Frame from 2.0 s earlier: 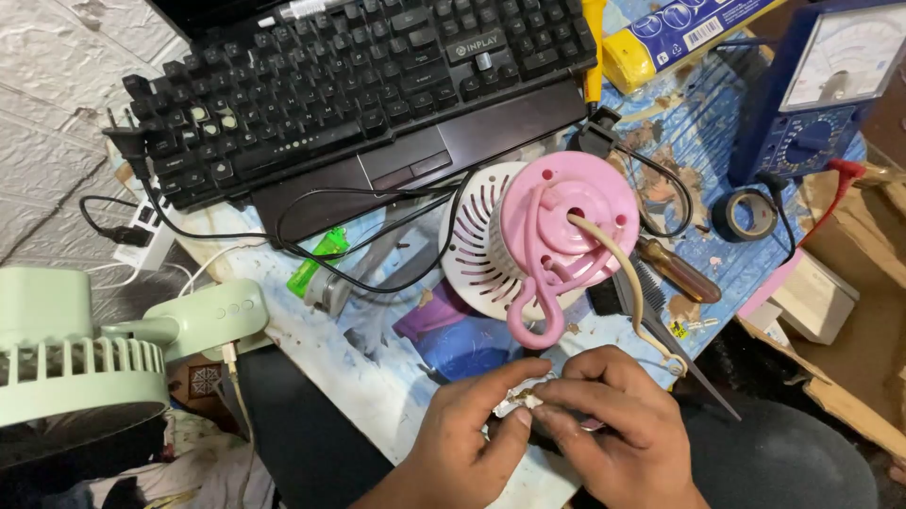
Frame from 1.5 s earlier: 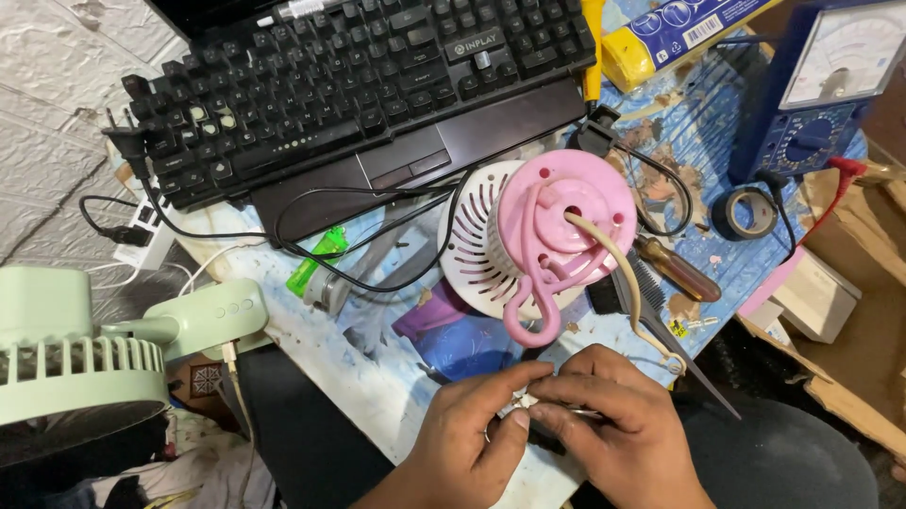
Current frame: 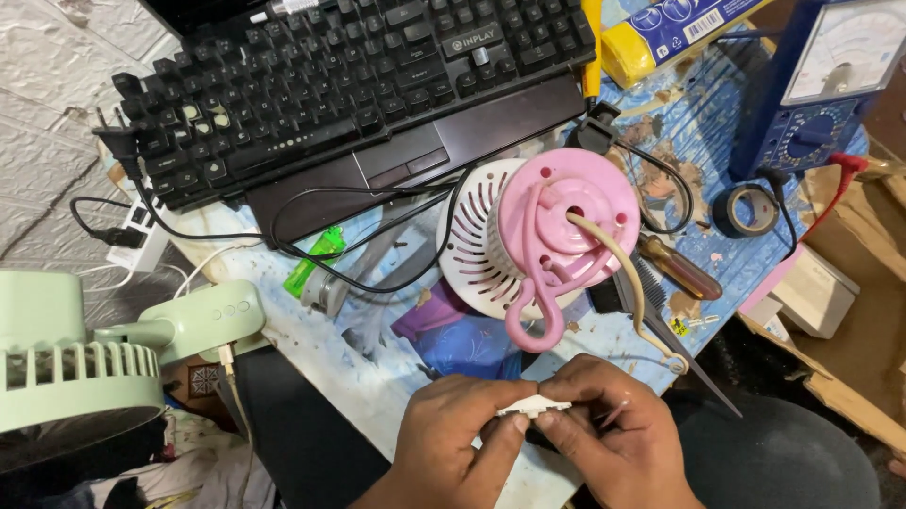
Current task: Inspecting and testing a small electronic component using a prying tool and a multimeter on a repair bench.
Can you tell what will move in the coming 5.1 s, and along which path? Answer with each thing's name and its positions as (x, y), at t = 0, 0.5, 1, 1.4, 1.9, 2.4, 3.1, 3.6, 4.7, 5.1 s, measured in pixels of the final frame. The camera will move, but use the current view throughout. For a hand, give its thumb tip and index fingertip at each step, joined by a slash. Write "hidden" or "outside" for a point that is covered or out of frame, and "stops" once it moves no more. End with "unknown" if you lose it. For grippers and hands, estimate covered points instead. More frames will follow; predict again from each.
small white plastic switch housing: (534, 406) (536, 400) (534, 409) (533, 386) (522, 397) (533, 391) (515, 389) (503, 393) (507, 390) (510, 390)
pink-handled metal tweezers: (600, 420) (605, 432) (602, 445) (613, 409) (603, 414) (616, 418) (653, 400) (641, 419) (619, 430) (617, 423)
left hand: (518, 418)/(532, 388) (522, 408)/(529, 376) (526, 416)/(529, 386) (540, 408)/(525, 337) (527, 415)/(513, 382) (516, 414)/(527, 372) (518, 399)/(529, 358) (502, 401)/(524, 383) (509, 398)/(523, 372) (508, 401)/(528, 376)
right hand: (540, 416)/(542, 396) (550, 407)/(546, 384) (555, 408)/(544, 390) (554, 387)/(560, 357) (544, 417)/(544, 395) (555, 402)/(575, 378) (699, 388)/(612, 361) (631, 422)/(622, 394) (589, 422)/(581, 408) (597, 424)/(585, 411)

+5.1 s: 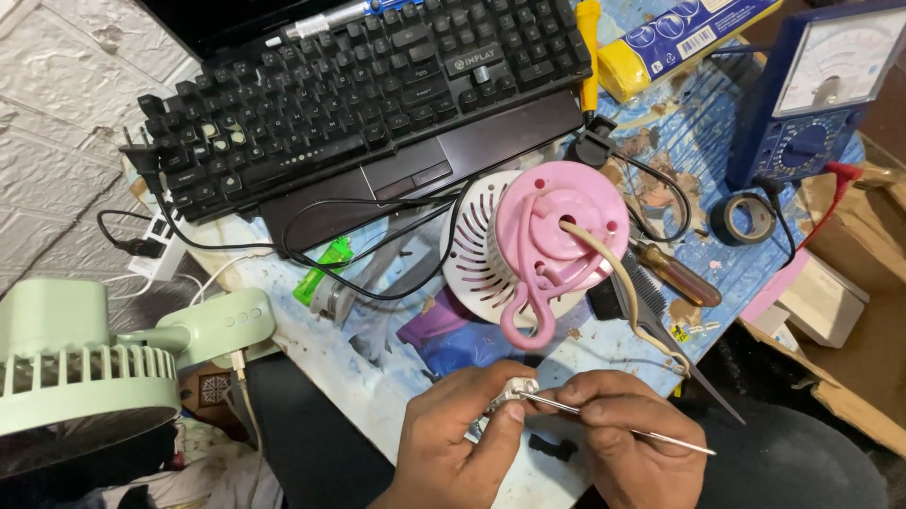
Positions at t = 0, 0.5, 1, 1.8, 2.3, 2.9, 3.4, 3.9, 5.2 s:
small white plastic switch housing: (514, 392) (512, 392) (513, 390) (502, 391) (501, 386) (501, 384) (502, 383) (504, 382) (488, 368)
pink-handled metal tweezers: (619, 424) (609, 446) (594, 445) (641, 446) (622, 434) (609, 405) (609, 405) (613, 402) (593, 422)
left hand: (512, 402)/(531, 378) (514, 401)/(533, 381) (511, 401)/(533, 379) (505, 385)/(517, 375) (504, 373)/(518, 361) (502, 371)/(518, 366) (505, 373)/(514, 355) (509, 374)/(517, 355) (488, 362)/(492, 353)
right hand: (599, 425)/(587, 413) (586, 447)/(576, 437) (590, 457)/(570, 451) (633, 457)/(619, 414) (586, 422)/(573, 408) (590, 406)/(575, 393) (597, 406)/(580, 391) (601, 403)/(586, 384) (559, 406)/(545, 394)

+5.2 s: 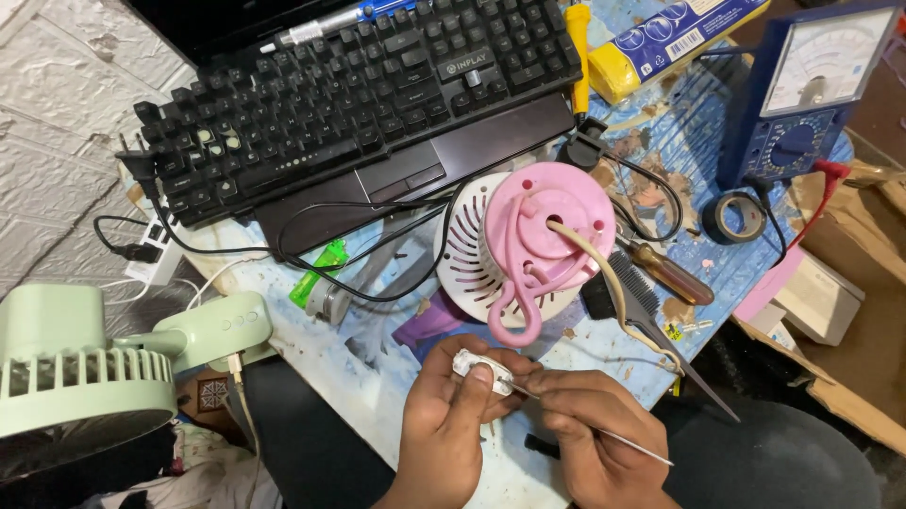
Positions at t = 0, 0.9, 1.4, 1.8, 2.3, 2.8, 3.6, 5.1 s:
small white plastic switch housing: (484, 372) (495, 366) (500, 366) (502, 366) (509, 368) (520, 394) (524, 394) (532, 414)
pink-handled metal tweezers: (587, 424) (604, 404) (592, 412) (588, 421) (584, 436) (577, 403) (572, 389) (566, 422)
left hand: (484, 366)/(488, 356) (502, 374)/(513, 346) (505, 377)/(510, 343) (505, 381)/(507, 344) (508, 384)/(519, 357) (526, 407)/(527, 377) (520, 406)/(524, 378) (505, 405)/(517, 392)
right hand: (554, 409)/(540, 397) (581, 402)/(567, 389) (562, 407)/(547, 391) (558, 410)/(541, 393) (541, 415)/(537, 398) (594, 376)/(562, 357) (541, 399)/(544, 380) (541, 432)/(537, 400)

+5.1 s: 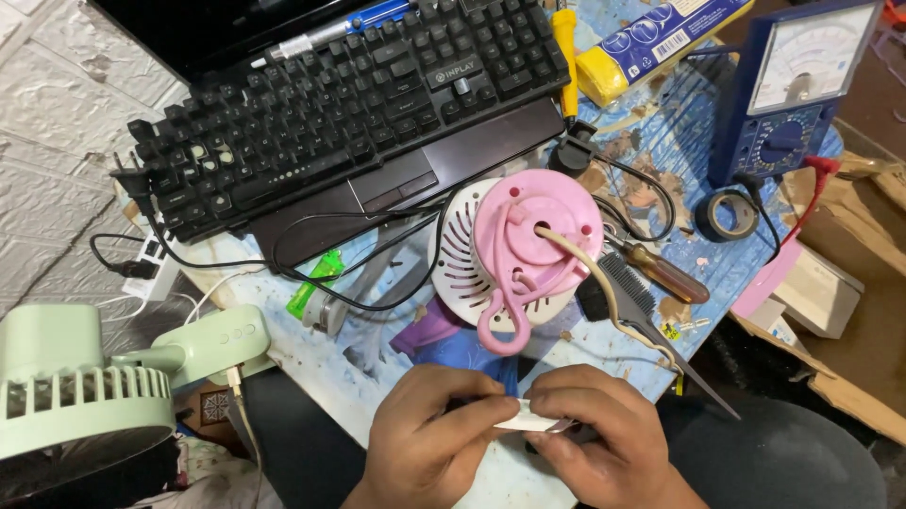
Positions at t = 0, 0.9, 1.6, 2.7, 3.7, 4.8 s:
small white plastic switch housing: (528, 418) (522, 435) (513, 440) (499, 378) (478, 367) (478, 356)
pink-handled metal tweezers: (562, 426) (546, 430) (558, 425) (526, 423) (502, 383) (527, 391)
left hand: (501, 410)/(512, 396) (476, 420)/(509, 419) (516, 441)/(502, 434) (506, 403)/(503, 364) (470, 378)/(485, 343) (477, 366)/(486, 331)
right hand: (538, 436)/(533, 404) (536, 439)/(515, 427) (545, 439)/(531, 420) (513, 423)/(504, 399) (517, 402)/(500, 375) (544, 406)/(521, 369)

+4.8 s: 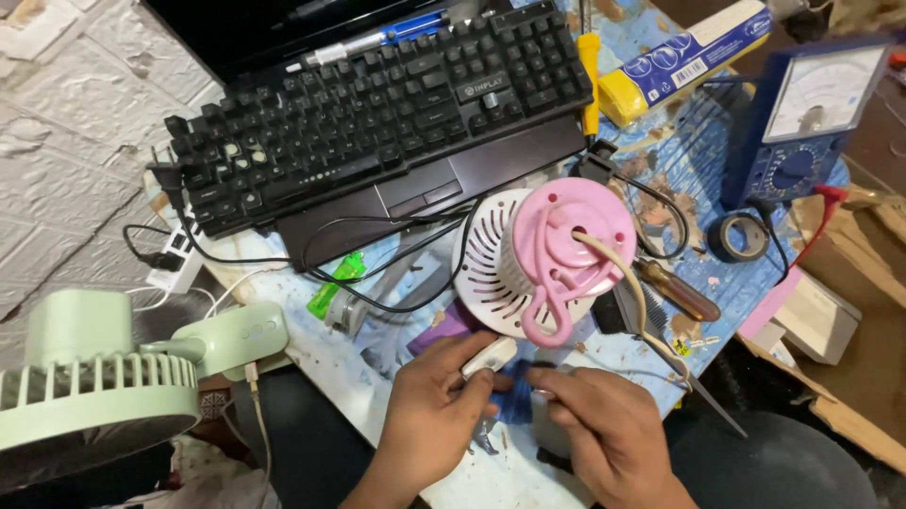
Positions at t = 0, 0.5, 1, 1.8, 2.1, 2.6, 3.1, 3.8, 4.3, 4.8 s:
small white plastic switch housing: (488, 359) (475, 372) (474, 368) (510, 389) (513, 388) (526, 409) (519, 404) (537, 405) (522, 401) (513, 376)
pink-handled metal tweezers: (541, 393) (498, 374) (509, 376) (627, 441) (616, 458) (618, 401) (642, 448) (634, 422) (635, 422) (624, 402)
left hand: (489, 368)/(497, 335) (470, 387)/(481, 344) (472, 388)/(487, 347) (509, 404)/(531, 356) (512, 405)/(534, 355) (518, 431)/(545, 387) (519, 422)/(545, 374) (520, 425)/(547, 384) (515, 418)/(541, 368) (506, 394)/(524, 340)
right hand: (558, 408)/(535, 372) (582, 421)/(519, 373) (561, 419)/(526, 361) (579, 432)/(590, 417) (572, 451)/(579, 425) (604, 395)/(581, 403) (601, 438)/(578, 421) (582, 420)/(566, 411) (592, 413)/(581, 406) (615, 392)/(588, 399)

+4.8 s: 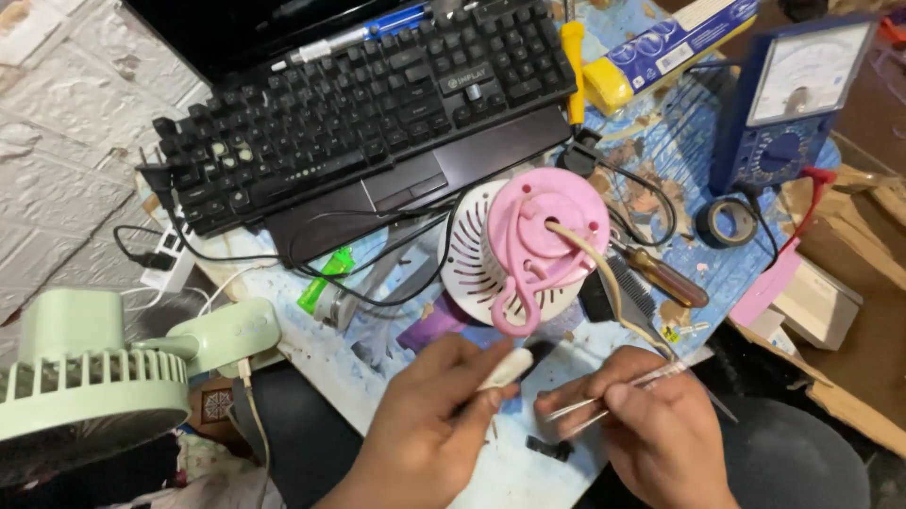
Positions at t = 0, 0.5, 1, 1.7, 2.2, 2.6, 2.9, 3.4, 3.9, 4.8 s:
small white plastic switch housing: (505, 372) (511, 386) (521, 386) (526, 387) (524, 371) (528, 381) (528, 383) (520, 380) (525, 389) (522, 391)
pink-handled metal tweezers: (617, 396) (617, 455) (608, 456) (601, 457) (565, 442) (597, 456) (597, 456) (566, 432) (638, 456) (622, 391)
left hand: (499, 389)/(516, 336) (517, 409)/(524, 342) (526, 405)/(538, 349) (533, 404)/(542, 344) (523, 392)/(532, 333) (534, 401)/(540, 349) (531, 404)/(541, 349) (525, 402)/(535, 348) (527, 410)/(546, 358) (517, 402)/(528, 385)
right hand: (607, 386)/(582, 394) (559, 428)/(553, 417) (571, 445)/(566, 439) (575, 450)/(569, 435) (558, 486)/(556, 451) (567, 451)/(568, 425) (575, 455)/(563, 426) (587, 461)/(567, 437) (581, 430)/(578, 413) (574, 402)/(561, 362)

